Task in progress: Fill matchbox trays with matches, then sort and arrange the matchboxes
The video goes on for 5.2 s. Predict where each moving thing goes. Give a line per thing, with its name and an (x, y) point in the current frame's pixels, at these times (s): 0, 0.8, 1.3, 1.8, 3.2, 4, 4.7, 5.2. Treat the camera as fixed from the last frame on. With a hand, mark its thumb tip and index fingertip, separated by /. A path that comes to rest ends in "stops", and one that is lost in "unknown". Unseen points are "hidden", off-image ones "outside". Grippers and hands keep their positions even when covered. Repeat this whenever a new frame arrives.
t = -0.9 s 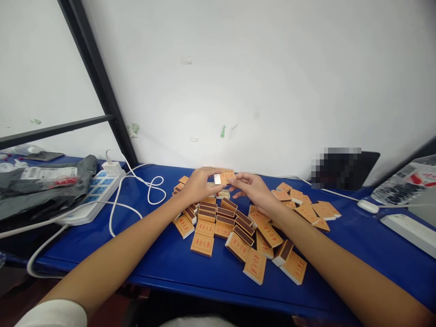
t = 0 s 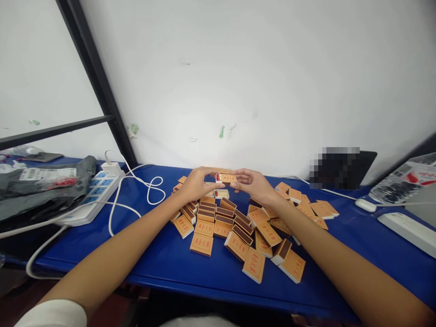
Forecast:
orange matchbox sleeve: (228, 178) (238, 173) stops
left hand: (225, 185)/(223, 176) (218, 183)/(218, 174) (219, 185)/(219, 178) (209, 182)/(210, 183) (227, 190)/(228, 176) (224, 186)/(226, 175) (223, 186)/(220, 175) (222, 186)/(219, 176)
right hand: (229, 184)/(230, 175) (240, 177)/(241, 172) (225, 174)/(226, 175) (222, 179)/(225, 183) (232, 177)/(234, 177) (230, 174)/(232, 178) (231, 177)/(235, 175) (229, 178)/(233, 183)

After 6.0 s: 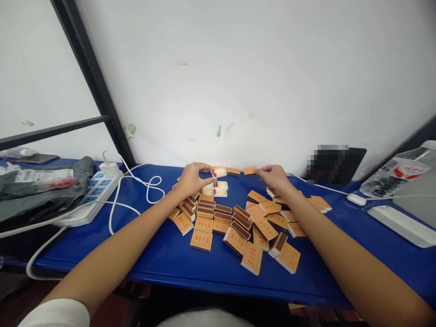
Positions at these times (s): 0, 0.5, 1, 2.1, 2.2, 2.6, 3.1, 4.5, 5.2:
white tray of matches: (219, 172) (217, 170) (217, 170) (234, 184) stops
orange matchbox sleeve: hidden hidden hidden hidden hidden (253, 192) (235, 184) (232, 178) (256, 174)
white tray of matches: hidden hidden hidden hidden hidden hidden (226, 185) (222, 179) (241, 197)
left hand: (215, 178)/(215, 170) (214, 177)/(213, 170) (214, 177)/(213, 169) (217, 176)/(218, 173) (217, 176)/(218, 174) (216, 177)/(217, 174) (229, 192)/(229, 182) (226, 185)/(226, 173) (242, 202)/(239, 194)
right hand: (253, 170)/(256, 174) (246, 179)/(252, 177) (244, 176)/(250, 177) (237, 189)/(236, 182) (238, 189)/(237, 181) (252, 199)/(256, 193) (231, 192)/(230, 183) (232, 177)/(237, 182) (258, 174)/(263, 175)

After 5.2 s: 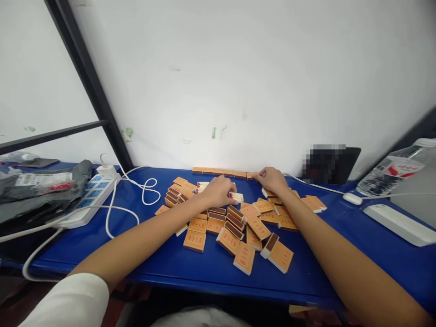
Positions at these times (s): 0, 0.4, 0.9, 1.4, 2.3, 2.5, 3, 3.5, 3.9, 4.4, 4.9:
orange matchbox sleeve: hidden hidden (269, 192) (254, 182) (238, 194) (238, 194) (240, 189) (236, 185) (232, 182) (225, 176) (251, 168)
white tray of matches: hidden hidden hidden hidden hidden hidden hidden hidden (224, 183) (217, 177) (222, 176)
left hand: (237, 203)/(235, 195) (235, 197)/(234, 190) (225, 184)/(223, 183) (227, 190)/(227, 186) (213, 197)/(206, 182) (214, 196)/(208, 182) (215, 191)/(209, 184) (223, 193)/(221, 179) (230, 191)/(230, 179) (224, 184)/(226, 172) (224, 183)/(220, 171)
right hand: (254, 174)/(259, 176) (250, 177)/(257, 174) (276, 201)/(261, 192) (251, 191)/(249, 182) (234, 202)/(231, 194) (235, 201)/(232, 194) (234, 195)/(234, 192) (232, 191)/(229, 184) (230, 188)/(228, 178) (227, 174)/(232, 179) (254, 167)/(257, 170)

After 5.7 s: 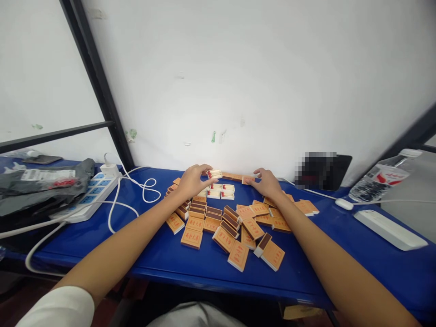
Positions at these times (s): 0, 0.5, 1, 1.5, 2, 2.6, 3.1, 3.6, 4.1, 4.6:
orange matchbox sleeve: (248, 180) (252, 178) (249, 182) (239, 184) hidden hidden hidden (257, 175) (254, 178) (253, 180)
white tray of matches: (215, 174) (212, 172) (193, 174) (196, 178) (197, 179) (196, 179) (196, 179) (194, 174) (191, 180) (196, 178)
left hand: (217, 181)/(213, 171) (214, 178)/(210, 169) (196, 177)/(190, 173) (199, 181)/(194, 179) (199, 183)/(195, 181) (200, 183)/(195, 181) (198, 183)/(193, 181) (196, 179)/(192, 174) (192, 184)/(190, 180) (196, 184)/(194, 179)
right hand: (248, 180)/(254, 174) (251, 176)/(252, 178) (249, 178)/(250, 182) (239, 180)/(242, 185) (251, 174)/(253, 181) (251, 175)/(254, 182) (250, 175)/(252, 182) (256, 172)/(256, 178) (254, 173)/(255, 179) (252, 176)/(254, 181)

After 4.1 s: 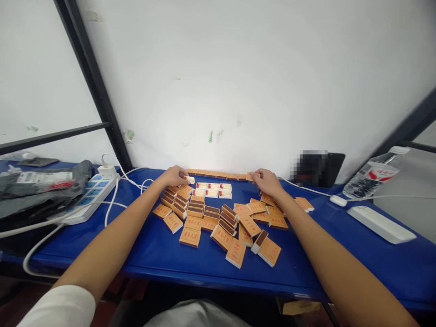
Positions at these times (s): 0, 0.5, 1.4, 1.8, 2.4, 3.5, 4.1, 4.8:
orange matchbox sleeve: (251, 177) (250, 179) (240, 180) (226, 177) (194, 169) hidden (192, 169) (192, 169)
white tray of matches: (189, 180) (194, 179) (201, 179) (201, 179) (201, 179) (201, 179) (201, 179) hidden
orange matchbox sleeve: hidden hidden hidden hidden hidden (230, 210) (250, 188) (224, 184)
orange matchbox: hidden hidden hidden hidden hidden (230, 218) (248, 193) hidden
left hand: (190, 184)/(188, 180) (194, 184)/(192, 179) (201, 178)/(199, 180) (227, 186)/(229, 178) (190, 175)/(189, 171) (200, 172)/(199, 167) (200, 181)/(201, 179) (218, 192)/(220, 181)
right hand: (251, 173)/(252, 179) (249, 175)/(251, 181) (239, 175)/(242, 182) (227, 173)/(225, 182) (232, 175)/(231, 183) (234, 220)/(237, 212) (251, 198)/(249, 189) (226, 185)/(231, 180)

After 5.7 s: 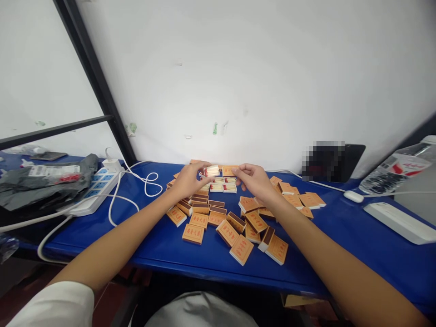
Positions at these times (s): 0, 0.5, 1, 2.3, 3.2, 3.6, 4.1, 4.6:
orange matchbox sleeve: (230, 171) (241, 165) (237, 170) (243, 166) (210, 158) (206, 163) hidden hidden
white tray of matches: (211, 171) (215, 167) (220, 172) (220, 175) (219, 174) (219, 174) (219, 174) hidden
orange matchbox: hidden hidden hidden hidden hidden (254, 180) (254, 180) (231, 177)
left hand: (213, 178)/(212, 167) (213, 172)/(211, 168) (207, 168)/(205, 170) (217, 174)/(217, 177) (206, 160)/(208, 156) (205, 164)/(204, 162) (212, 162)/(213, 163) (229, 184)/(229, 173)
right hand: (230, 168)/(236, 174) (242, 165)/(246, 169) (241, 167)/(243, 172) (246, 166)/(249, 169) (251, 172)/(251, 175) (256, 168)/(256, 173) (253, 185)/(258, 184) (233, 183)/(232, 174)

